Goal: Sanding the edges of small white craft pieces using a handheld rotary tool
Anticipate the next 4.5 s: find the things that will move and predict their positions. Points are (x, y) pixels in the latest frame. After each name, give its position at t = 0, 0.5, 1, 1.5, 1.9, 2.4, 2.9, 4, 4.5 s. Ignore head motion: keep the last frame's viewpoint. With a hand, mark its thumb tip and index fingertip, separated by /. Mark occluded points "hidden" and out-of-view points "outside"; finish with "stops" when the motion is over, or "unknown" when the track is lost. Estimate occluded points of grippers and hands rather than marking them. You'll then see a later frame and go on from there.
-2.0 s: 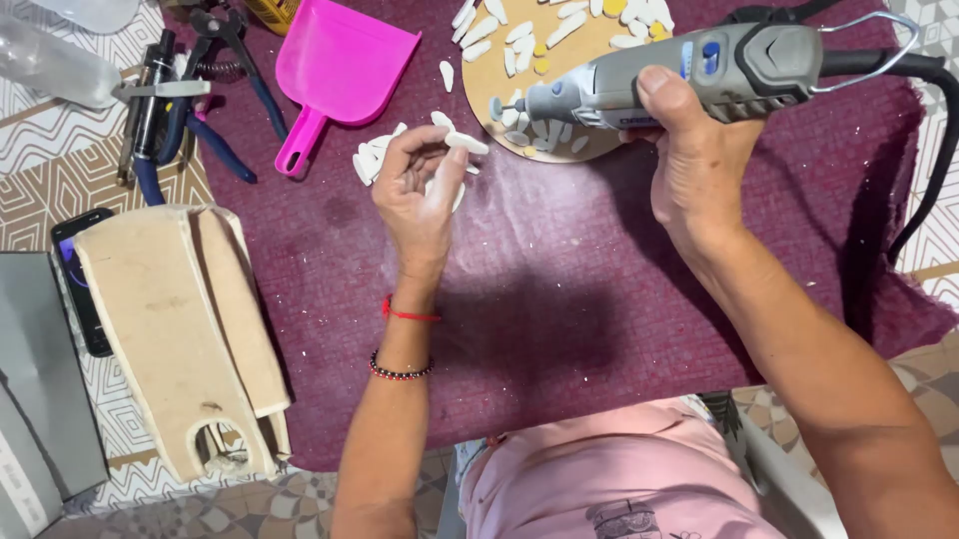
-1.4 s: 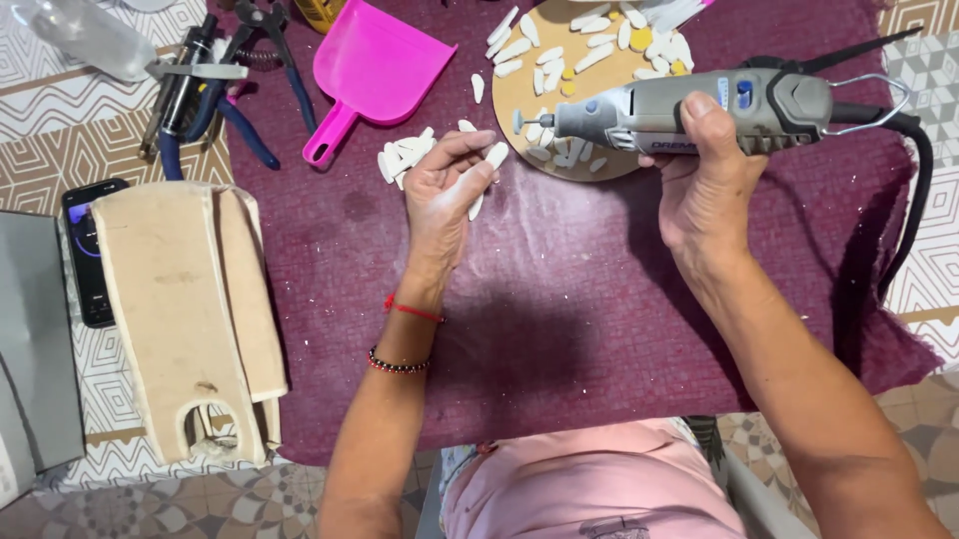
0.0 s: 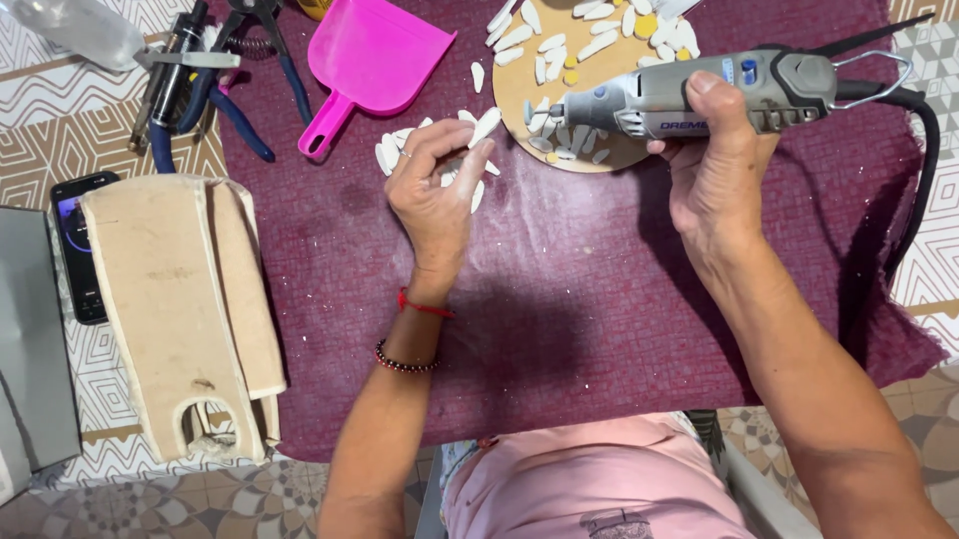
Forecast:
gray Dremel rotary tool: (689, 97) (688, 97) (694, 96) (711, 92) (681, 104) (644, 124) stops
white petal-shaped craft piece: (485, 126) (485, 124) (501, 136) (491, 140) (501, 159) (499, 162) stops
left hand: (487, 141)/(470, 136) (491, 143)/(470, 148) (503, 153)/(488, 148) (479, 143)/(479, 134) (492, 158)/(485, 142) (494, 159)/(482, 148) (494, 159)/(486, 148) (488, 158)/(480, 146) (486, 156)/(478, 145)
right hand: (700, 83)/(713, 71) (699, 81)/(709, 72) (701, 84)/(716, 69) (700, 98)/(742, 61) (689, 107)/(709, 62) (646, 118)/(674, 78) (642, 120)/(672, 78) (643, 121)/(672, 89) (644, 120)/(665, 97)

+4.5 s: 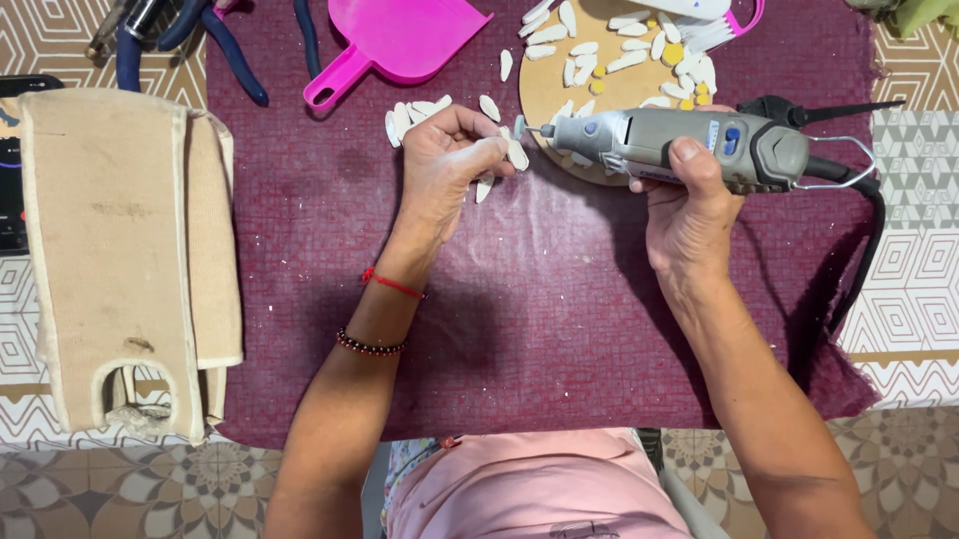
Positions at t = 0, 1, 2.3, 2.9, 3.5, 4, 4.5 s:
right hand: (683, 138)/(700, 121) (685, 134)/(701, 120) (685, 144)/(694, 121) (681, 143)/(691, 116) (682, 144)/(687, 124) (681, 142)/(682, 116) (684, 144)/(679, 128)

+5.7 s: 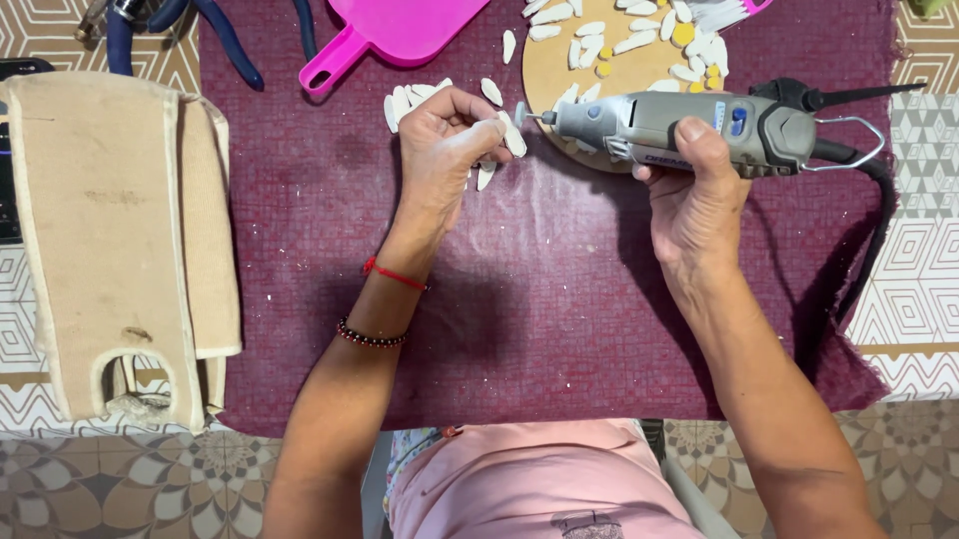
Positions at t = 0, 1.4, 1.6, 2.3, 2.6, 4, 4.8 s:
gray Dremel rotary tool: (679, 129) (683, 129) (683, 129) (685, 132) (707, 120) (678, 130) (681, 132)
left hand: (502, 130)/(496, 124) (501, 124)/(492, 122) (498, 128)/(493, 120) (495, 124)/(487, 120) (494, 125)/(494, 90) (498, 129)/(499, 117) (487, 120)/(492, 109)
right hand: (685, 127)/(700, 96) (689, 128)/(686, 111) (690, 128)/(687, 111) (694, 131)/(688, 120) (720, 118)/(719, 116) (684, 130)/(698, 101) (687, 134)/(682, 116)

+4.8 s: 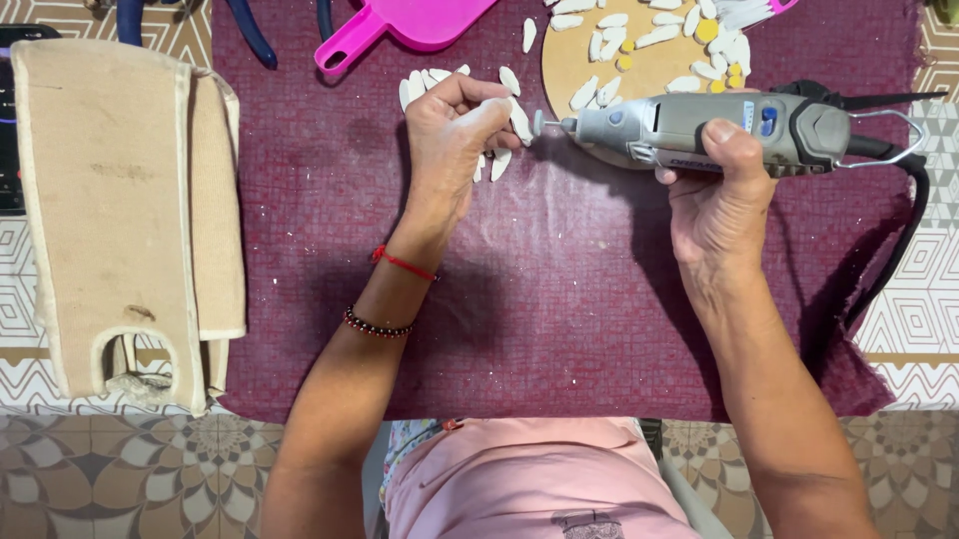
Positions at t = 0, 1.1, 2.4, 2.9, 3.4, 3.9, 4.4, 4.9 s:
gray Dremel rotary tool: (704, 130) (727, 123) (724, 125) (737, 120) (724, 124) (740, 120) (755, 108) (726, 120)
white petal-shaped craft piece: (520, 121) (530, 112) (528, 110) (527, 111) (527, 111) (533, 97) (535, 118) (538, 122)
left hand: (506, 110)/(512, 99) (515, 111)/(515, 104) (513, 109)/(511, 103) (514, 109)/(512, 102) (514, 109)/(512, 102) (521, 108)/(509, 109) (538, 115)/(539, 102) (533, 124)/(528, 94)
right hand: (711, 132)/(706, 114) (734, 122)/(744, 95) (728, 123)/(740, 99) (746, 117)/(740, 113) (727, 120)/(727, 116) (750, 112)/(743, 108) (770, 122)/(802, 79) (736, 121)/(727, 108)

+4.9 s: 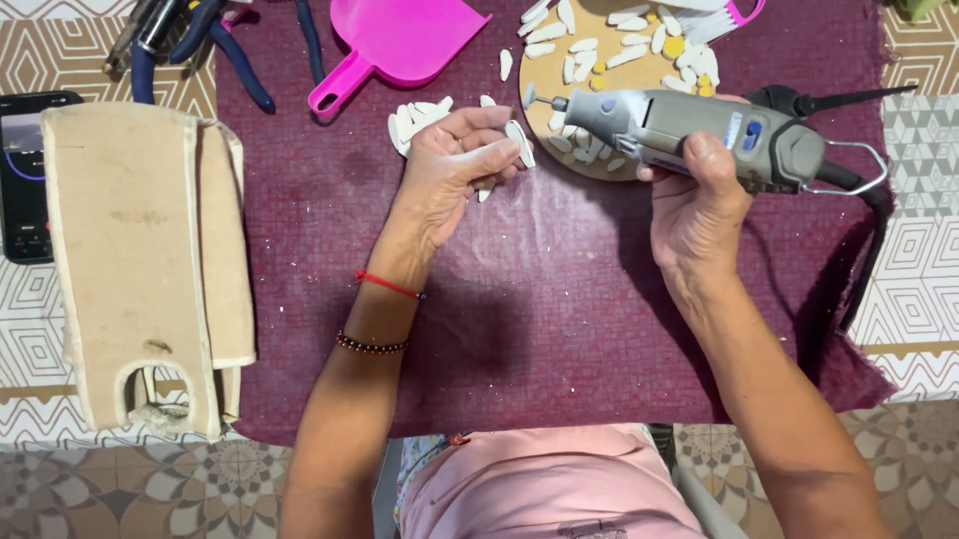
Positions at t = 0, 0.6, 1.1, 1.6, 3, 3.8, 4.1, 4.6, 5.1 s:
left hand: (515, 146)/(509, 119) (522, 151)/(507, 133) (522, 150)/(506, 133) (521, 150)/(502, 138) (520, 149)/(503, 137) (522, 152)/(509, 140) (520, 153)/(508, 140) (521, 151)/(506, 139) (516, 148)/(484, 121)
right hand: (699, 132)/(692, 120) (679, 133)/(683, 130) (678, 132)/(688, 123) (680, 148)/(704, 115) (682, 140)/(699, 105) (684, 140)/(692, 110) (684, 139)/(686, 115) (685, 138)/(687, 114) (691, 132)/(688, 131)

